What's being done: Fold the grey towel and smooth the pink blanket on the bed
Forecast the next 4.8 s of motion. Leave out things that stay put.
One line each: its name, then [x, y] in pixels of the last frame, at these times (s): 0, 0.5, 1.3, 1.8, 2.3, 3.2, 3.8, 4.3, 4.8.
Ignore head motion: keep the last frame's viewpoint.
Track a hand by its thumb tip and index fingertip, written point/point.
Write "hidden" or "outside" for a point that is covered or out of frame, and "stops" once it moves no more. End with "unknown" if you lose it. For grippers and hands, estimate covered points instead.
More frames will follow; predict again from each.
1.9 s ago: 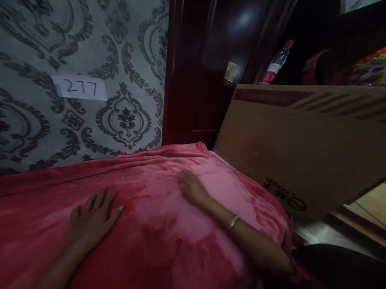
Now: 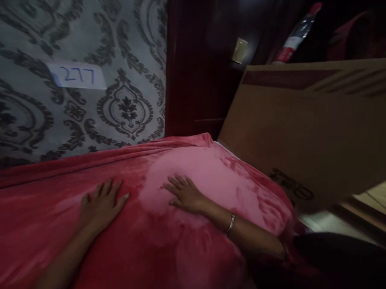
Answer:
pink plush blanket: [124, 213] [109, 236] outside [93, 288] [98, 282] [103, 257] [104, 245] [94, 268] [94, 283]
left hand: [125, 194]/[119, 182] [128, 193]/[125, 179] [181, 249]/[177, 218] outside/[109, 253] [72, 261]/[79, 229] [91, 206]/[91, 189] [52, 202]/[49, 192] [23, 247]/[28, 224] outside
right hand: [173, 193]/[169, 179] [230, 204]/[230, 193] [216, 221]/[213, 203] [212, 226]/[210, 208] [190, 204]/[189, 190] [169, 185]/[169, 178] [163, 188]/[164, 178] [162, 188]/[164, 178] [171, 214]/[171, 198]

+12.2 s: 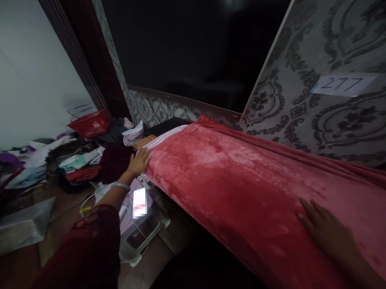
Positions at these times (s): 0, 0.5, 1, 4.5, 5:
pink plush blanket: [268, 197] [277, 202] [278, 208] hidden [261, 191]
left hand: [152, 158]/[153, 152] [196, 178]/[200, 168] [205, 173]/[205, 161] unknown

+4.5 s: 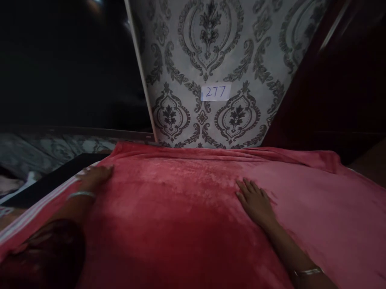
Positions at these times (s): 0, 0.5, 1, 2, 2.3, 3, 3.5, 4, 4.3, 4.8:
pink plush blanket: hidden [204, 221] [204, 225] [201, 229] [203, 224] [203, 219] [202, 226] [200, 230] [202, 218] [195, 251]
right hand: [238, 193]/[236, 181] [236, 191]/[236, 181] [238, 189]/[237, 177] [233, 183]/[236, 174] [199, 181]/[200, 176] [251, 177]/[252, 170] [217, 207]/[216, 189] [250, 210]/[251, 195] outside outside/[173, 246]

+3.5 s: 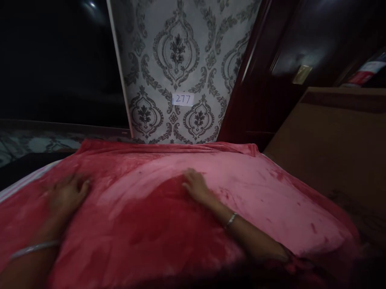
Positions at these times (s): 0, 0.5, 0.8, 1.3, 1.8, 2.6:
pink plush blanket: [175, 201] [173, 206] [175, 201] [170, 213] [168, 206] [163, 201]
left hand: [87, 179]/[83, 176] [112, 191]/[111, 183] [113, 190]/[111, 182] [114, 189]/[112, 182] [115, 187]/[112, 180] [138, 197]/[134, 185]
right hand: [185, 184]/[185, 173] [207, 184]/[208, 175] [277, 199]/[281, 196] [151, 240]/[153, 215] [297, 232]/[302, 223] [293, 261]/[289, 235]

